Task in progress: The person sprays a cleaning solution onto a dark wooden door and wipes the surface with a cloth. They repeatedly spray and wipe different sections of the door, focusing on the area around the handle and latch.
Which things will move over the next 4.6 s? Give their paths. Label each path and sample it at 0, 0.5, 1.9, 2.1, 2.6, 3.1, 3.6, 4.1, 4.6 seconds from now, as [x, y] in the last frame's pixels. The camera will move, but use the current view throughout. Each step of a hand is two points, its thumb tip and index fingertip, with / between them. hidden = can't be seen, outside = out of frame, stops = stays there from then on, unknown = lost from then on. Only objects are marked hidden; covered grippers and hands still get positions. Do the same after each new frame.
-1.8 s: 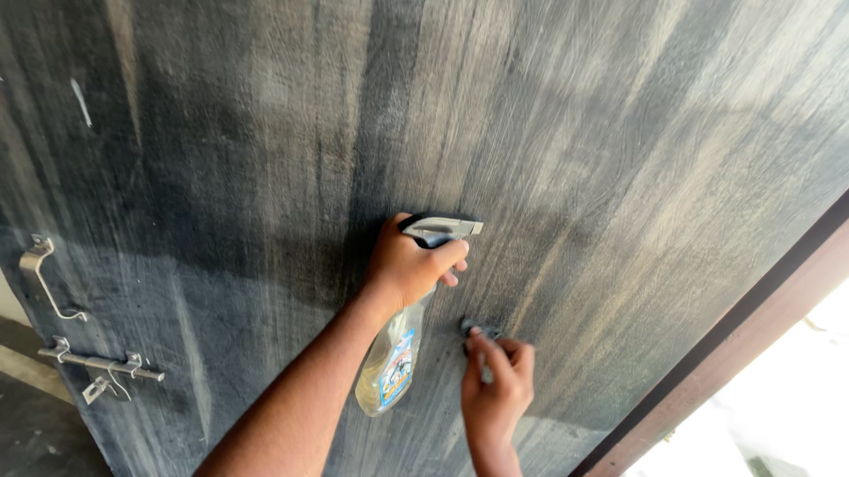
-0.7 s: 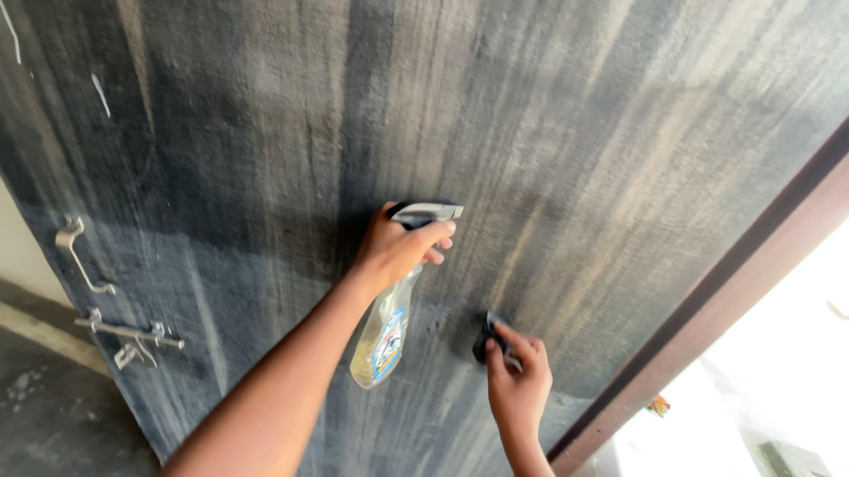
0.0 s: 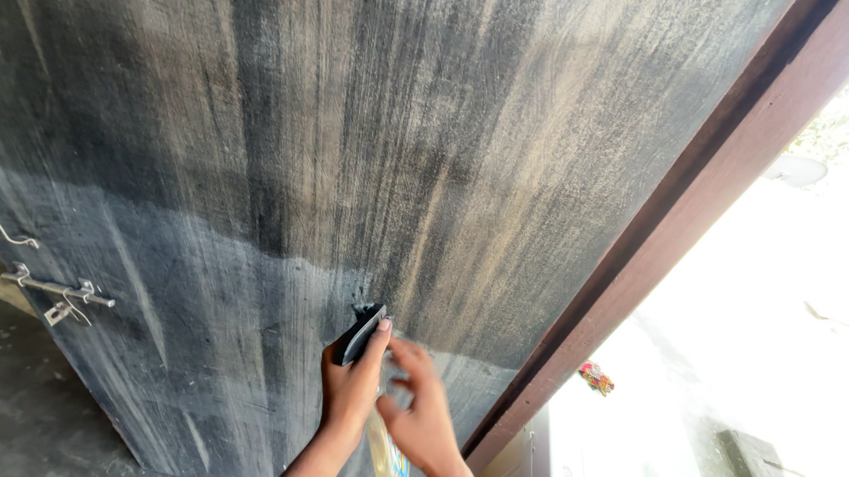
clear spray bottle with black trigger head: [378, 421] [413, 432] [492, 363] [562, 315] [574, 305] stops
small dark cloth: [363, 318] [375, 358] [306, 317] [349, 311] [356, 312] [361, 310] [358, 313] [375, 318] [363, 290]
left hand: [384, 328]/[387, 331] [430, 391]/[385, 344] [307, 324]/[291, 309] [339, 320]/[339, 302] [369, 318]/[354, 305] [370, 320]/[363, 305] [366, 322]/[357, 307] [384, 327]/[368, 310] [367, 302]/[365, 286]
right hand: [386, 396]/[387, 336] [397, 385]/[405, 339] [486, 316]/[476, 296] [558, 258]/[550, 238] [565, 250]/[556, 246] stops

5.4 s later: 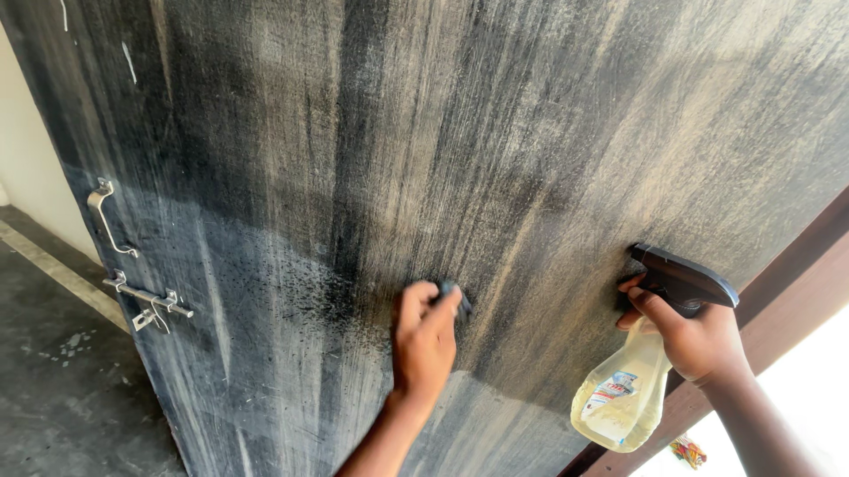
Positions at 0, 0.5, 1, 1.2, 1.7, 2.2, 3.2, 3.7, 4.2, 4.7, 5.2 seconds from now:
clear spray bottle with black trigger head: [639, 355] [637, 355] [632, 355] [634, 357] [633, 357] [592, 357] [528, 342] stops
small dark cloth: [448, 298] [425, 305] [411, 311] [381, 299] [384, 309] [393, 302] [360, 316] [359, 326] [367, 341] [389, 340] [373, 300]
left hand: [451, 305]/[453, 293] [421, 315]/[423, 296] [409, 320]/[411, 304] [385, 303]/[380, 287] [387, 317]/[384, 301] [393, 310]/[394, 292] [360, 317]/[363, 302] [361, 332]/[365, 316] [366, 347]/[366, 332] [388, 350]/[388, 335] [366, 307]/[372, 287]
right hand: [639, 297]/[632, 290] [638, 299]/[630, 292] [632, 300]/[626, 295] [631, 299]/[626, 296] [632, 301]/[626, 295] [599, 302]/[590, 287] [534, 284]/[532, 284] stops

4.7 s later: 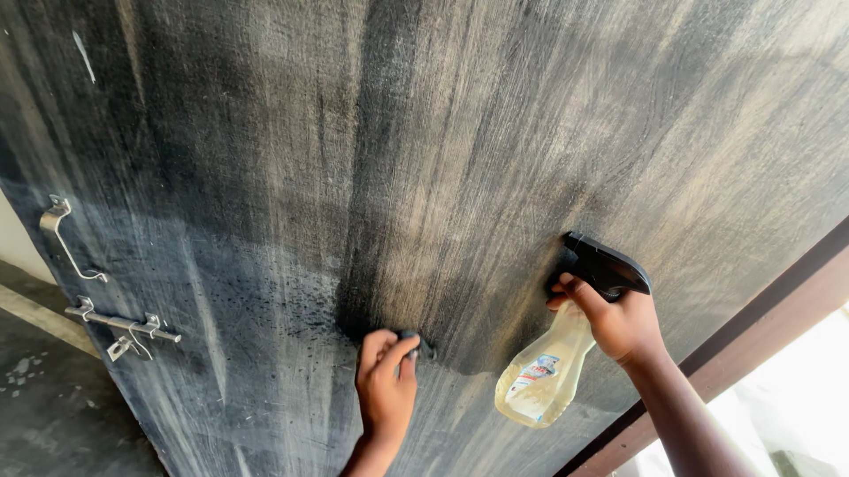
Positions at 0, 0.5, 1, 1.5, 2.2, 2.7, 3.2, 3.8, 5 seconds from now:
small dark cloth: [413, 346] [399, 308] [424, 289] [360, 282] [315, 278] [314, 289] [301, 299] [330, 321] [333, 315]
left hand: [412, 356]/[412, 341] [391, 317]/[397, 295] [420, 296]/[420, 277] [354, 283]/[349, 273] [310, 280]/[298, 271] [310, 289]/[300, 282] [298, 297]/[288, 292] [325, 318]/[313, 311] [326, 317]/[318, 311]

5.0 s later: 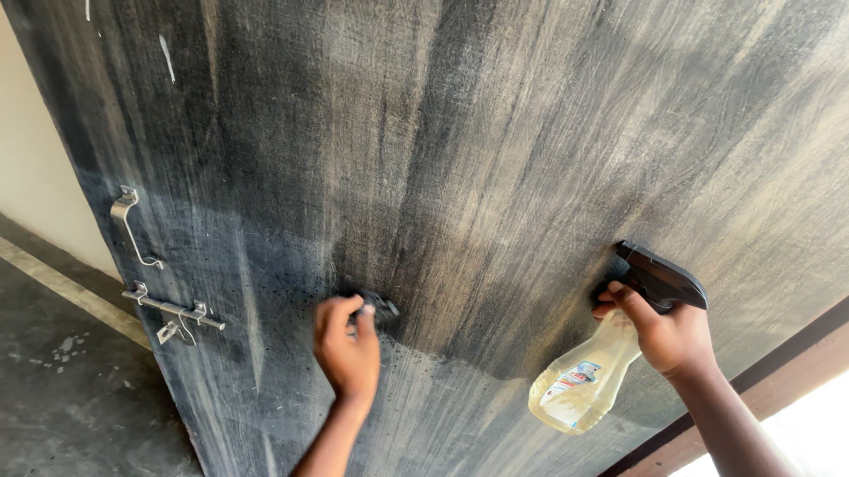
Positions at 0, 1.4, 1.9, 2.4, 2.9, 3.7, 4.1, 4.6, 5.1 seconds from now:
clear spray bottle with black trigger head: [610, 344] [628, 344] [478, 404] [437, 415] [527, 326] [532, 311] [527, 312] [522, 310] [522, 308]
small dark cloth: [374, 307] [394, 332] [341, 328] [292, 290] [318, 278] [361, 267] [343, 276] [299, 267] [306, 275]
left hand: [367, 309]/[361, 303] [388, 331]/[379, 329] [339, 323]/[324, 323] [289, 285]/[272, 284] [320, 279]/[306, 261] [356, 274]/[352, 259] [343, 280]/[340, 268] [297, 270]/[289, 257] [303, 277]/[299, 267]
right hand: [616, 290]/[611, 287] [632, 288]/[625, 283] [476, 349]/[469, 342] [410, 370]/[426, 362] [509, 252]/[524, 224] [518, 236]/[518, 240] stops

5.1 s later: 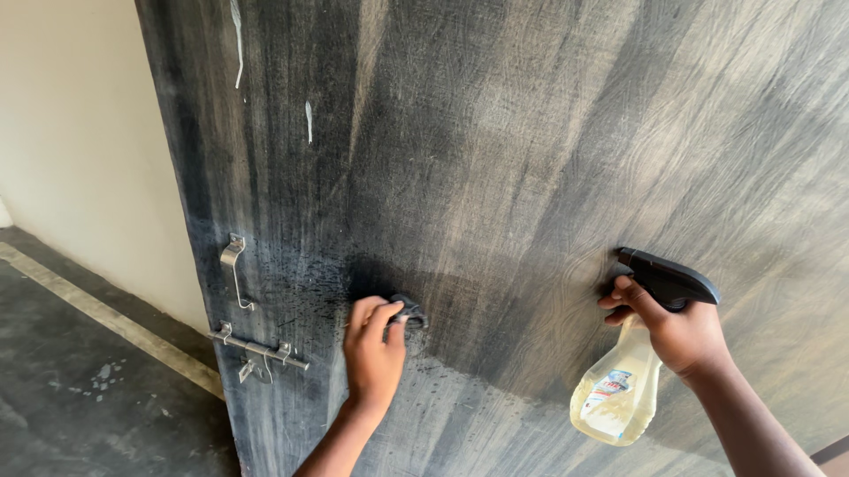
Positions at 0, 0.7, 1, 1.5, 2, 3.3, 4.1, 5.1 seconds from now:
small dark cloth: [406, 314] [355, 296] [406, 330] [417, 336] [429, 345] [401, 340] [395, 317] [378, 298]
left hand: [403, 316]/[399, 307] [352, 294]/[338, 291] [400, 331]/[395, 322] [410, 338]/[403, 327] [422, 350]/[417, 337] [397, 341]/[389, 335] [387, 321]/[383, 317] [368, 295]/[361, 287]

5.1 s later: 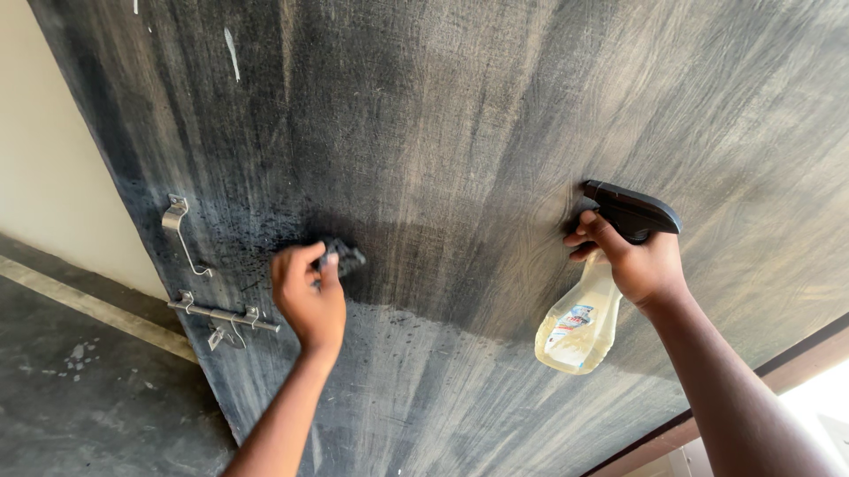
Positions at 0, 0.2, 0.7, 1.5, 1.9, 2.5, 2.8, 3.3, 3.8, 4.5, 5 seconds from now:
clear spray bottle with black trigger head: [593, 285] [596, 286] [595, 287] [592, 288] [593, 286] [593, 286] [595, 287] [587, 285] [585, 288] [435, 417] [361, 418]
small dark cloth: [340, 258] [297, 255] [284, 232] [362, 238] [299, 254] [304, 254] [268, 232] [255, 233] [284, 246] [255, 333] [175, 317]
left hand: [329, 257]/[319, 248] [295, 248]/[279, 245] [280, 227]/[267, 222] [352, 232]/[345, 223] [290, 242]/[279, 236] [294, 248]/[284, 239] [260, 229]/[249, 225] [252, 226]/[237, 223] [284, 240]/[269, 239] [252, 328]/[236, 329] [165, 313]/[148, 313]
right hand: [586, 217]/[582, 219] [588, 219]/[582, 220] [589, 219]/[584, 220] [586, 219]/[581, 219] [587, 218]/[581, 220] [586, 218]/[580, 219] [589, 218]/[584, 218] [586, 221]/[581, 220] [582, 223]/[576, 224] [421, 352]/[424, 356] [336, 365]/[349, 372]

